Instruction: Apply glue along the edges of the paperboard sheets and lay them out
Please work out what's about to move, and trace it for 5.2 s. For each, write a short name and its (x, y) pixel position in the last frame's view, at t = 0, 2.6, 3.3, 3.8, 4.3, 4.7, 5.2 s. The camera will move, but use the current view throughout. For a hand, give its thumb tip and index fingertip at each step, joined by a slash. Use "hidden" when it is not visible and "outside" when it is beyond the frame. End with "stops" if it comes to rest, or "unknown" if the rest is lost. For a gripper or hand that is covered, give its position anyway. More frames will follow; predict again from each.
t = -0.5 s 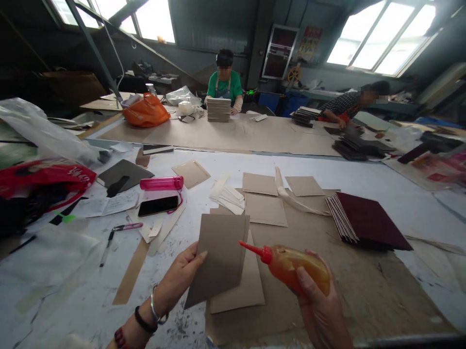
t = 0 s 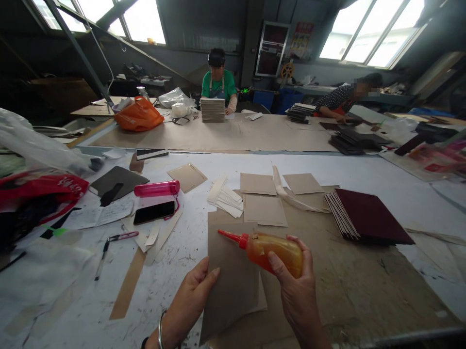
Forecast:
glue bottle with red nozzle: (273, 253) (285, 234) (292, 277) (278, 245) (279, 247) (281, 259) (287, 282)
grey paperboard sheet: (231, 276) (223, 169) stops
grey paperboard sheet: (261, 294) (261, 294) (234, 247) (233, 252) (230, 255) (231, 261) (231, 270)
left hand: (224, 268)/(228, 261) (203, 214)/(199, 214) (220, 269)/(209, 255) stops
right hand: (275, 251)/(290, 239) (291, 227)/(290, 231) (294, 273)/(301, 268) (277, 242)/(288, 234) (277, 245)/(287, 235) (279, 256)/(288, 245) (286, 280)/(294, 264)

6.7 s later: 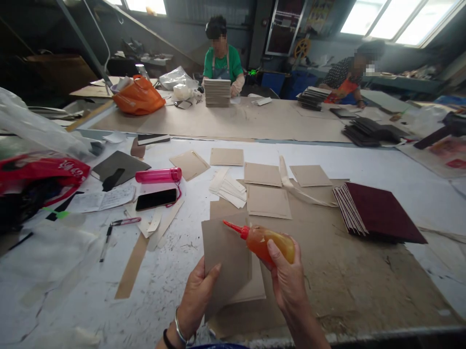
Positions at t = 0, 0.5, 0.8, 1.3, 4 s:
glue bottle with red nozzle: (269, 245) (250, 255) (228, 268) (268, 280) hidden
grey paperboard sheet: (226, 264) (221, 268) (217, 253) (179, 231) (269, 148)
left hand: (221, 264)/(220, 250) (217, 268)/(219, 253) (212, 263)/(211, 248) (172, 243)/(173, 225) (277, 135)/(273, 135)
right hand: (271, 240)/(283, 235) (253, 252)/(267, 242) (237, 260)/(233, 246) (267, 280)/(285, 263) unknown

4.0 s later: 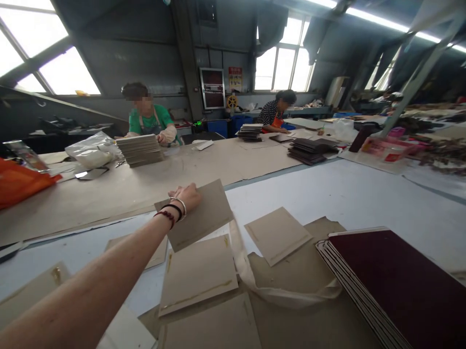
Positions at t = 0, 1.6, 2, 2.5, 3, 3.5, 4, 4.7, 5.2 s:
grey paperboard sheet: (197, 215) (199, 226) stops

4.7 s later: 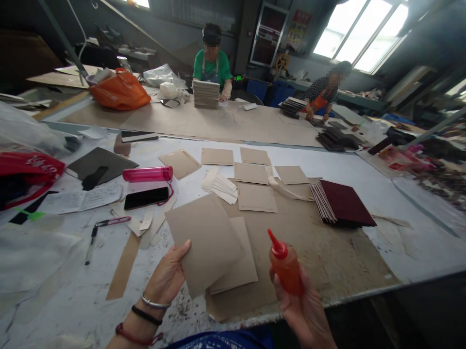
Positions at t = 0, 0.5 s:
grey paperboard sheet: (204, 240) (193, 234)
left hand: (194, 242)/(195, 231) (191, 245)/(184, 225)
right hand: (298, 265)/(288, 256) (283, 263)/(296, 251)

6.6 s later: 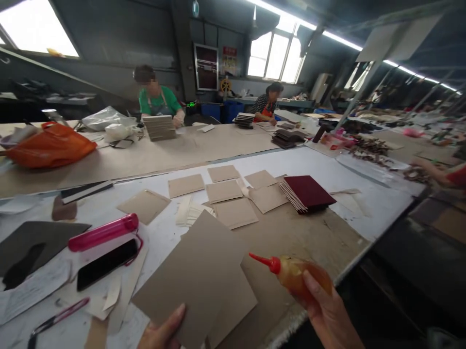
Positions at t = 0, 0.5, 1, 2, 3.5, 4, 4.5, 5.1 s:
glue bottle with red nozzle: (302, 277) (289, 258) (283, 269) (271, 307) (277, 238) (275, 237) (261, 248) (236, 282)
grey paperboard sheet: (195, 279) (190, 276) (185, 273) (186, 260) hidden hidden (197, 278) (209, 296)
right hand: (308, 273)/(307, 262) (291, 256)/(303, 242) (284, 266)/(295, 249) (270, 301)/(280, 275) (282, 232)/(288, 223) (280, 233)/(286, 225) (264, 242)/(265, 225) (230, 281)/(249, 246)

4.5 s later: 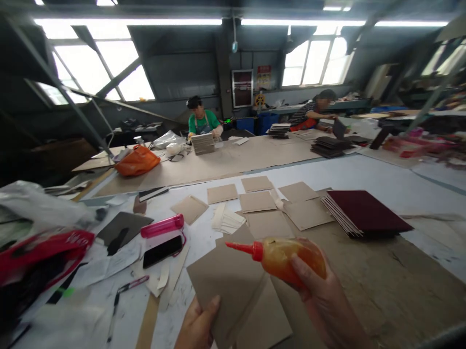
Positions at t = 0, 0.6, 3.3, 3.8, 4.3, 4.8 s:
glue bottle with red nozzle: (291, 262) (264, 290) (267, 291) (335, 313) (319, 296) (312, 263)
grey paperboard sheet: (227, 281) (238, 301) outside stops
grey paperboard sheet: (268, 318) (268, 318) (268, 318) (253, 301) (238, 311) (239, 321)
left hand: (219, 293)/(217, 277) (221, 297)/(227, 276) unknown
right hand: (294, 254)/(297, 238) (258, 285)/(279, 258) (268, 280)/(274, 276) (339, 306)/(337, 300) (321, 292)/(325, 283) (312, 261)/(321, 247)

